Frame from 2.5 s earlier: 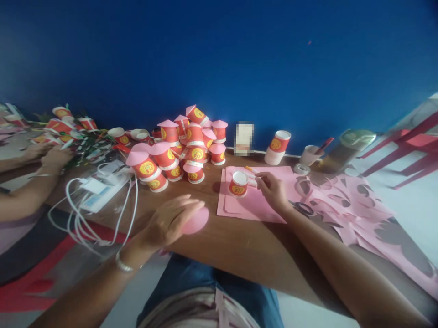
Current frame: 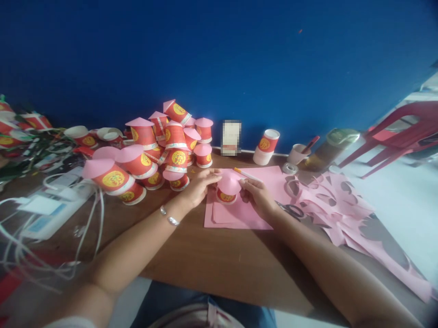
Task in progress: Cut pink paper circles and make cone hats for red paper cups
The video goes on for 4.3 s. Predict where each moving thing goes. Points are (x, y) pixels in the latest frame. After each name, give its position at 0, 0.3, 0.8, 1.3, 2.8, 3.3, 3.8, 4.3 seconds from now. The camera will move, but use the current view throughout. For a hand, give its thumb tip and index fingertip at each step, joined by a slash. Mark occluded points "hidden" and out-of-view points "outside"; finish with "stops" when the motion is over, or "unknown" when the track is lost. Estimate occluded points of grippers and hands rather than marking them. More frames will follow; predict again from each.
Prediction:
right hand: (239, 179)/(244, 191) (239, 180)/(243, 190) (239, 181)/(241, 191) (238, 181)/(240, 193) (231, 191)/(241, 165) (229, 190)/(238, 166) stops

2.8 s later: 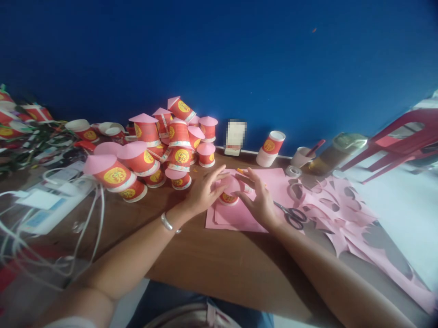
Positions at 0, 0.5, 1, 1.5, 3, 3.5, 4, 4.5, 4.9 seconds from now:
left hand: (229, 186)/(228, 168) (228, 178)/(223, 173) (228, 178)/(224, 174) (226, 178)/(220, 166) (227, 188)/(231, 172) (230, 190)/(233, 173) (230, 190)/(234, 174) (237, 193)/(235, 167) (238, 193)/(235, 169)
right hand: (235, 192)/(246, 166) (232, 191)/(243, 167) (232, 191)/(242, 168) (232, 191)/(241, 168) (237, 199)/(253, 175) (247, 188)/(254, 169) (244, 186)/(246, 175) (239, 188)/(249, 168) (238, 189)/(248, 168)

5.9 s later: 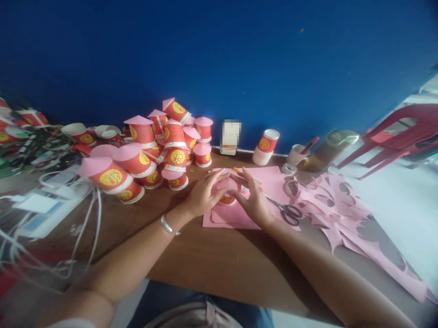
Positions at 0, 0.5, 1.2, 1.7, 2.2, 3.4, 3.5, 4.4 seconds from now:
left hand: (228, 190)/(229, 169) (221, 179)/(226, 171) (224, 183)/(226, 173) (216, 178)/(218, 164) (219, 183)/(224, 168) (222, 181)/(228, 171) (222, 181)/(228, 171) (222, 185)/(226, 169)
right hand: (230, 190)/(240, 167) (229, 191)/(239, 167) (230, 190)/(238, 168) (229, 190)/(238, 168) (229, 191)/(238, 168) (229, 191)/(236, 169) (228, 192)/(237, 168) (220, 206)/(238, 174)

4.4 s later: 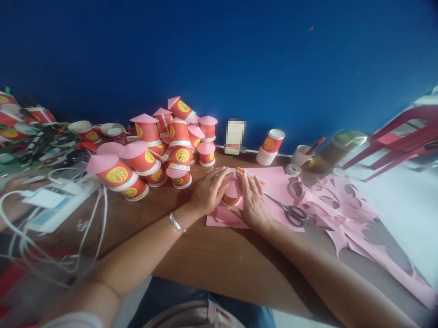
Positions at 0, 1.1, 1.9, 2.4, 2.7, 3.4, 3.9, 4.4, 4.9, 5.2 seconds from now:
pink paper cone hat: (232, 187) (232, 185) (231, 185) (232, 185) (232, 186) (231, 182) (228, 179) (230, 180) (234, 186) (233, 186)
left hand: (227, 184)/(231, 168) (229, 189)/(233, 169) (235, 193)/(233, 170) (230, 190)/(228, 166) (224, 183)/(224, 164) (236, 201)/(233, 179) (234, 195)/(224, 173) (237, 196)/(229, 175) (234, 202)/(229, 169) (227, 190)/(225, 163)
right hand: (225, 205)/(243, 173) (236, 190)/(246, 165) (238, 189)/(246, 167) (246, 187)/(251, 165) (243, 187)/(250, 166) (251, 186)/(249, 172) (245, 189)/(242, 180) (247, 191)/(253, 168) (237, 205)/(252, 173) (232, 206)/(248, 174)

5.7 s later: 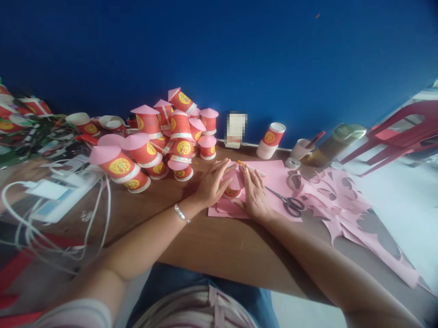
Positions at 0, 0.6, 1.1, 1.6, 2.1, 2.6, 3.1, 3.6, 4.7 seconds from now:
left hand: (231, 180)/(233, 161) (235, 184)/(232, 160) (235, 185)/(234, 163) (235, 184)/(235, 165) (233, 184)/(234, 167) (227, 170)/(226, 159) (225, 170)/(230, 166) (228, 176)/(230, 167) (235, 183)/(232, 168)
right hand: (228, 198)/(243, 167) (237, 182)/(248, 158) (235, 184)/(247, 159) (233, 185)/(245, 160) (234, 185)/(243, 161) stops

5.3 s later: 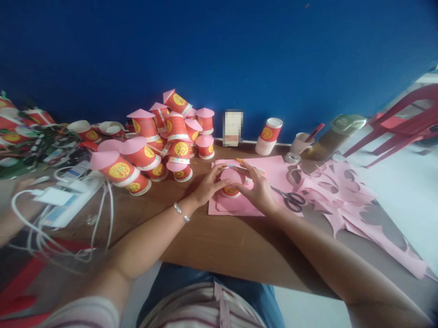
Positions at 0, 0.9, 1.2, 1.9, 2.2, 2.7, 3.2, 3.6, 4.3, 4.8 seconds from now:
left hand: (231, 179)/(229, 167) (230, 180)/(229, 167) (230, 180)/(228, 167) (230, 180)/(229, 160) (230, 181)/(229, 161) (229, 181)/(229, 161) (229, 181)/(229, 163) (231, 183)/(230, 162) (231, 185)/(231, 162) (225, 174)/(221, 156)
right hand: (231, 183)/(238, 160) (243, 177)/(240, 162) (251, 172)/(253, 154) (228, 195)/(242, 164) (230, 193)/(241, 163) (231, 192)/(242, 164) (230, 194)/(242, 166) (232, 184)/(242, 158) (235, 182)/(242, 159) (254, 168)/(257, 153)

